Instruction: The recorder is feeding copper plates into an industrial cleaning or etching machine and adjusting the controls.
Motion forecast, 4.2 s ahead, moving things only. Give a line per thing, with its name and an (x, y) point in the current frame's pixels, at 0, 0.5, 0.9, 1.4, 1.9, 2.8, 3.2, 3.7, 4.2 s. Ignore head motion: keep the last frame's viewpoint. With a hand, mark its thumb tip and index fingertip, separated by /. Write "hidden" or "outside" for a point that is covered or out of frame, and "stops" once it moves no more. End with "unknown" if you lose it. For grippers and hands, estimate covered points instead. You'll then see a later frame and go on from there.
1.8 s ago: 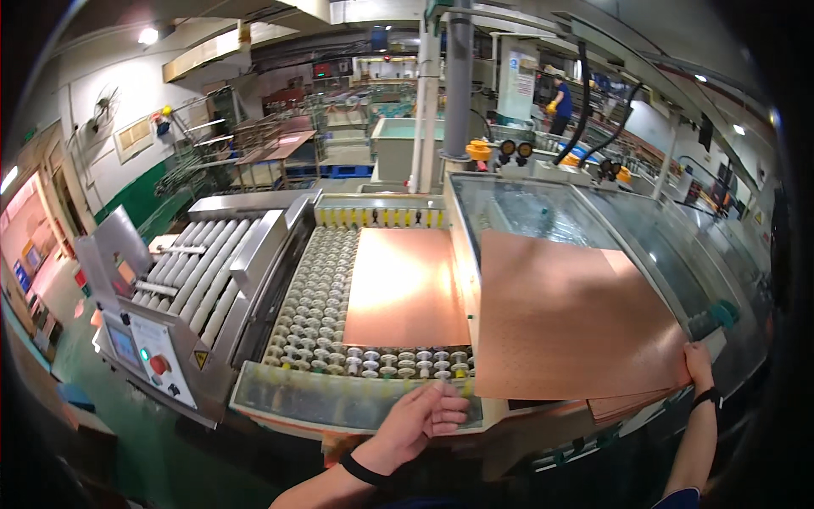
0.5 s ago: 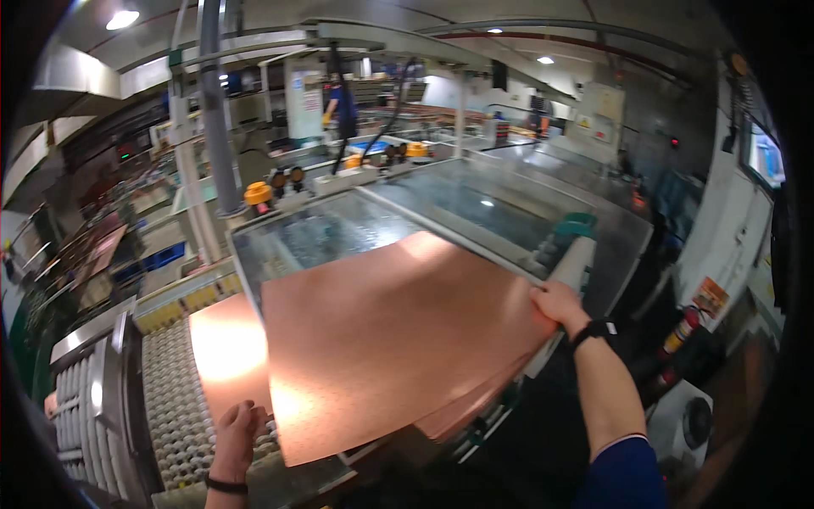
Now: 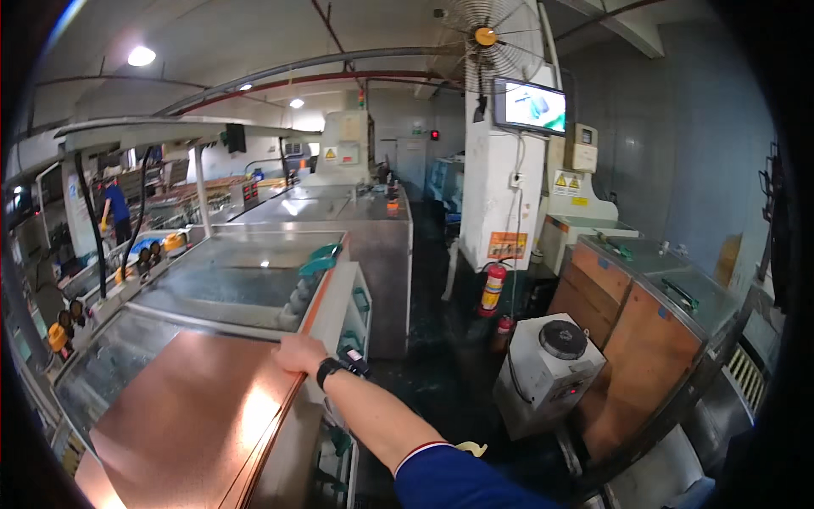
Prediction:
copper plate: (191, 420) (196, 412) (202, 438) (190, 438) hidden hidden hidden hidden hidden
copper plate: hidden hidden hidden hidden (228, 403) (228, 403) (228, 403) (203, 424) (198, 434)
right hand: (276, 349)/(288, 350) (275, 352)/(286, 353) (284, 348)/(298, 345) (291, 343)/(301, 341) (296, 337)/(307, 340) (298, 337)/(306, 335) (297, 337)/(299, 329) (262, 389)/(275, 381) (282, 348)/(304, 343)

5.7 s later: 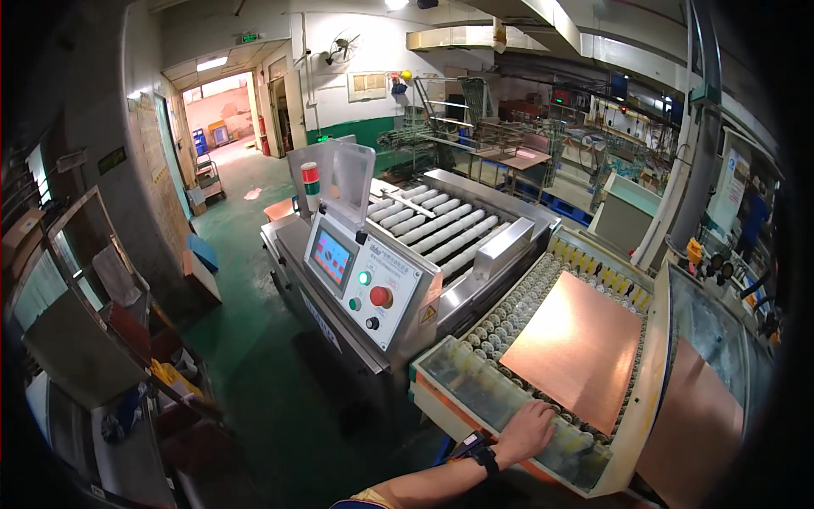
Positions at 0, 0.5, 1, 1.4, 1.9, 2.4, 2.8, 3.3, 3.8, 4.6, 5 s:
copper plate: hidden hidden (690, 442) (683, 458) (671, 460) (682, 453) (684, 451) (686, 451) (685, 449) (687, 449) (647, 397)
left hand: (553, 426)/(552, 412) (549, 427)/(550, 416) (540, 428)/(540, 419) (543, 430)/(546, 420) (556, 429)/(557, 423) (622, 448)/(630, 448) (624, 432)/(629, 431) (629, 444)/(632, 443) (626, 443)/(629, 444) (629, 438)/(636, 433) (579, 366)/(588, 360)

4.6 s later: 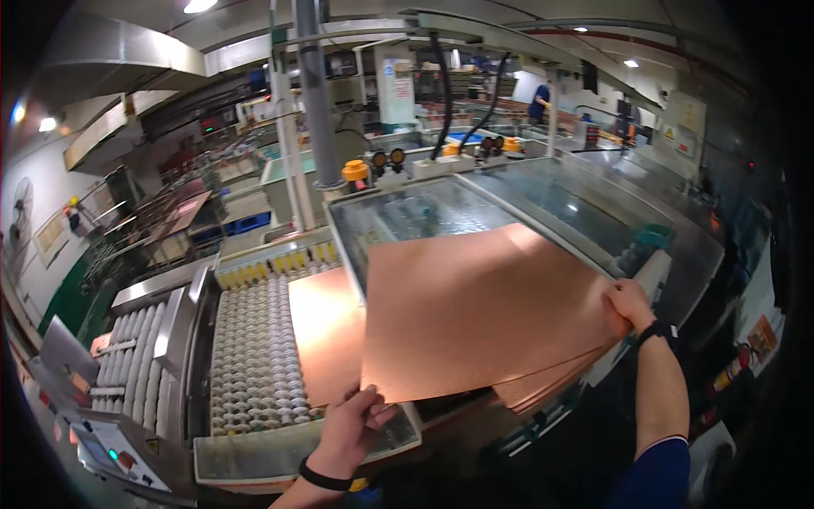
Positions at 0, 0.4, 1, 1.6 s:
copper plate: (481, 310) (381, 320) (253, 337) (258, 343)
left hand: (372, 394)/(375, 383) (269, 385)/(272, 373) (198, 396)/(201, 389) (196, 404)/(198, 400)

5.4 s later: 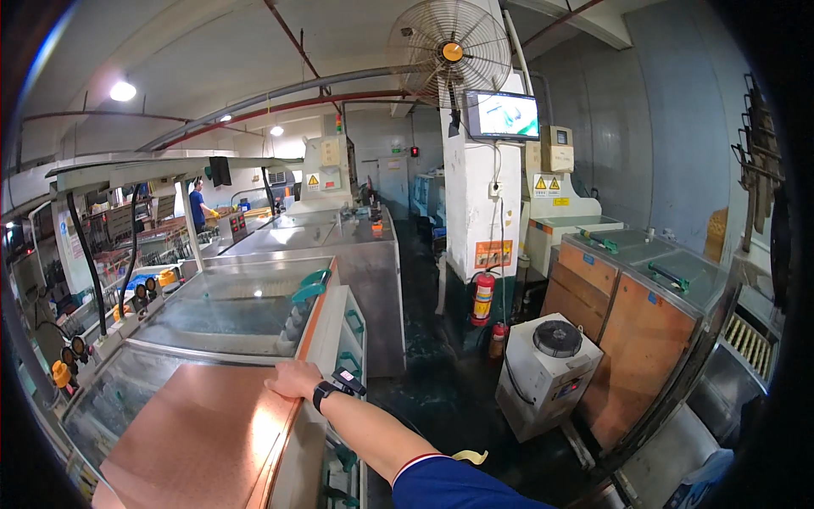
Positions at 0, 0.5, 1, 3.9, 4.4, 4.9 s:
copper plate: (197, 435) (197, 435) (203, 468) (183, 472) (200, 469) (212, 470)

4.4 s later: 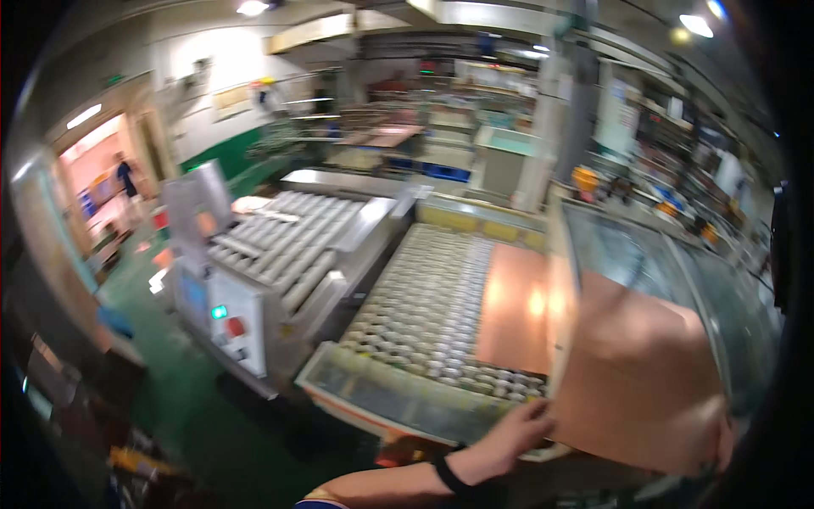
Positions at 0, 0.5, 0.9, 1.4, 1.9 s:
copper plate: (639, 375) (632, 377) (545, 335) (425, 304) (432, 307)
left hand: (553, 417)/(557, 405) (544, 403)/(551, 397) (423, 336)/(432, 330) (327, 318)/(336, 319) (344, 320)/(342, 313)

